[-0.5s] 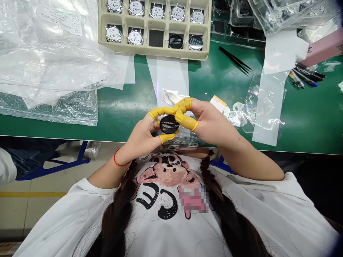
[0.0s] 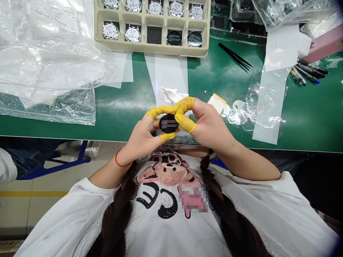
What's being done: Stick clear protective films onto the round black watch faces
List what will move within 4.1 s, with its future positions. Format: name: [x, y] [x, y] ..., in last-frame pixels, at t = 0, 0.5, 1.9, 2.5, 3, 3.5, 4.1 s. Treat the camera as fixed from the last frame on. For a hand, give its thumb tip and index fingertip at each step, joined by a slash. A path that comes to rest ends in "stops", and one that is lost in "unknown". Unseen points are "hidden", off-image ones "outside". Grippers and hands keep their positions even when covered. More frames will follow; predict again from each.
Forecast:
small yellow and white scraper card: [217, 103] [217, 103] [216, 105] [171, 109] [170, 124] [168, 127] [184, 95]
right hand: [174, 118]/[177, 118] [174, 118]/[178, 119] [211, 109]/[217, 107] [173, 112]/[171, 107] [172, 126]/[169, 123] [172, 128]/[168, 128] [188, 95]/[183, 87]

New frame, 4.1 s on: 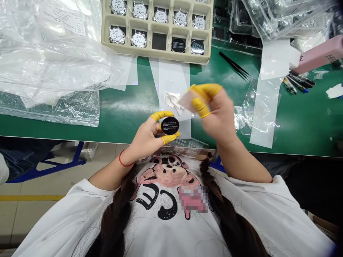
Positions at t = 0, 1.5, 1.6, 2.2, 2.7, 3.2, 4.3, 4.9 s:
round black-faced watch case: [170, 126] [159, 41] stops
round black-faced watch case: [138, 39] [145, 68] [153, 103] [181, 126] [188, 128] [181, 123] [184, 121] [180, 121]
small yellow and white scraper card: [189, 100] [209, 98] stops
clear round film with white text: [170, 126] [159, 41] stops
left hand: [181, 136]/[171, 116] [153, 112]/[148, 93] [152, 113]/[162, 105] [190, 138]/[182, 110] [192, 138]/[186, 109] [190, 134]/[183, 109] [190, 129]/[183, 107] [189, 128]/[177, 109]
right hand: [193, 99]/[187, 92] [150, 74]/[143, 76] [153, 107]/[151, 107] [184, 123]/[180, 119] [188, 125]/[185, 117] [203, 111]/[197, 113] [196, 128]/[193, 130] [197, 129]/[198, 113]

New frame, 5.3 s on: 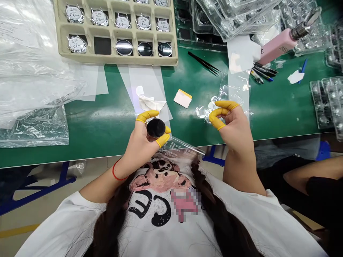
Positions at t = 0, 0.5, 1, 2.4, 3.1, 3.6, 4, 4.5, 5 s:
round black-faced watch case: [156, 128] [163, 135] [166, 138] [137, 128] [134, 127] [129, 124] [102, 117] [109, 125] [127, 124]
small white wiping cloth: [152, 104] [152, 104] [152, 104] [140, 115] [126, 119] [137, 102] [135, 108] stops
left hand: [170, 136]/[157, 115] [173, 145]/[167, 124] [173, 150]/[171, 119] [148, 138]/[137, 120] [147, 136]/[134, 115] [142, 129]/[125, 113] [122, 127]/[94, 106] [129, 134]/[107, 112] [140, 135]/[124, 113]
right hand: [207, 117]/[213, 105] [214, 116]/[220, 103] [168, 134]/[164, 137] [141, 117]/[139, 115] [131, 125]/[132, 122] [135, 100]/[138, 95] [160, 126]/[160, 103] [167, 116]/[168, 103] [167, 115]/[175, 117]

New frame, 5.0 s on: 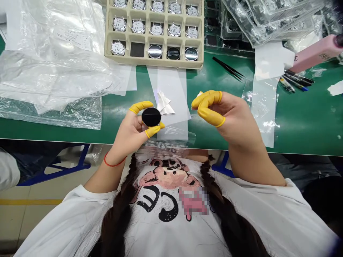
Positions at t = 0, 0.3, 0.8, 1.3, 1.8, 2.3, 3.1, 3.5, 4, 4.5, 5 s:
round black-faced watch case: [151, 117] [166, 125] [167, 125] [168, 126] [168, 124] [168, 126] [165, 126] [165, 125] [165, 124] [166, 121] [134, 49]
small yellow and white scraper card: [200, 96] [200, 96] [200, 96] [200, 96] [200, 96] [193, 95] [166, 116] [166, 122] [174, 136] [206, 107] [206, 107]
clear round film with white text: hidden [167, 125] [168, 126] [168, 125] [168, 124] [168, 126] [165, 126] [165, 126] [165, 124] [166, 121] [134, 49]
left hand: [162, 128]/[150, 107] [175, 136]/[168, 115] [175, 136]/[170, 116] [175, 136]/[171, 116] [174, 136]/[169, 117] [175, 136]/[170, 118] [173, 135]/[168, 116] [175, 136]/[168, 116] [174, 138]/[166, 116] [173, 131]/[167, 112] [153, 124]/[148, 105]
right hand: [193, 111]/[199, 114] [168, 117]/[175, 121] [165, 120]/[173, 120] [166, 119]/[174, 120] [200, 111]/[205, 102] [184, 99]/[195, 91] [170, 119]/[168, 121] [173, 119]/[166, 122] [180, 135]/[173, 136] [176, 112]/[172, 100] [137, 37]/[135, 38]

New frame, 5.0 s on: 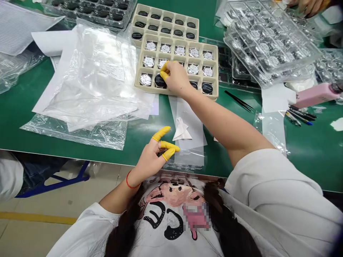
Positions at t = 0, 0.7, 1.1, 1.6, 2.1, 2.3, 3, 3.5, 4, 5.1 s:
round black-faced watch case: [145, 79] [158, 98] [182, 143] [203, 156] [192, 160] [181, 152] [176, 146] [175, 145] [176, 146] [190, 150]
small white wiping cloth: [182, 131] [182, 131] [182, 131] [182, 131] [182, 131] [180, 127] [172, 150] [174, 145] [193, 126] [192, 126]
left hand: [175, 149]/[169, 129] [167, 139]/[165, 125] [184, 144]/[183, 134] [212, 168]/[202, 145] [199, 170]/[190, 150] [191, 163]/[178, 143] [187, 159]/[179, 138] [189, 159]/[178, 137] [185, 154]/[172, 137] [198, 161]/[191, 141]
right hand: [163, 71]/[162, 72] [157, 99]/[154, 99] [185, 144]/[183, 138] [229, 147]/[227, 146] [196, 125]/[198, 123] [181, 123]/[177, 123] [177, 152]/[172, 152] [178, 150]/[172, 149] [202, 135]/[198, 133] [194, 147]/[194, 148]

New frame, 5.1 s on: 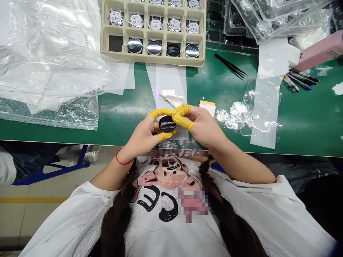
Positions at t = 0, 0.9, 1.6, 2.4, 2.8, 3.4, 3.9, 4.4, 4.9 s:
round black-faced watch case: [167, 124] [167, 125] [167, 124] [167, 127] [168, 127] [168, 125] [169, 126] [113, 31] [152, 104]
small yellow and white scraper card: [207, 108] [207, 108] [207, 108] [170, 124] [174, 113] [178, 132] [211, 106] stops
clear round film with white text: [168, 125] [167, 125] [167, 124] [166, 130] [168, 127] [168, 125] [169, 126] [113, 31] [152, 104]
left hand: [176, 134]/[170, 115] [174, 134]/[170, 115] [173, 134]/[168, 116] [173, 138]/[170, 118] [175, 136]/[172, 118] [174, 137]/[171, 118] [175, 136]/[172, 113] [155, 127]/[158, 114] [157, 126]/[144, 100]
right hand: [168, 119]/[173, 122] [169, 117]/[173, 119] [186, 110]/[186, 109] [170, 128]/[167, 123] [177, 117]/[170, 115] [185, 135]/[179, 130] [173, 121]/[167, 108] [112, 28]/[113, 23] [148, 100]/[152, 90]

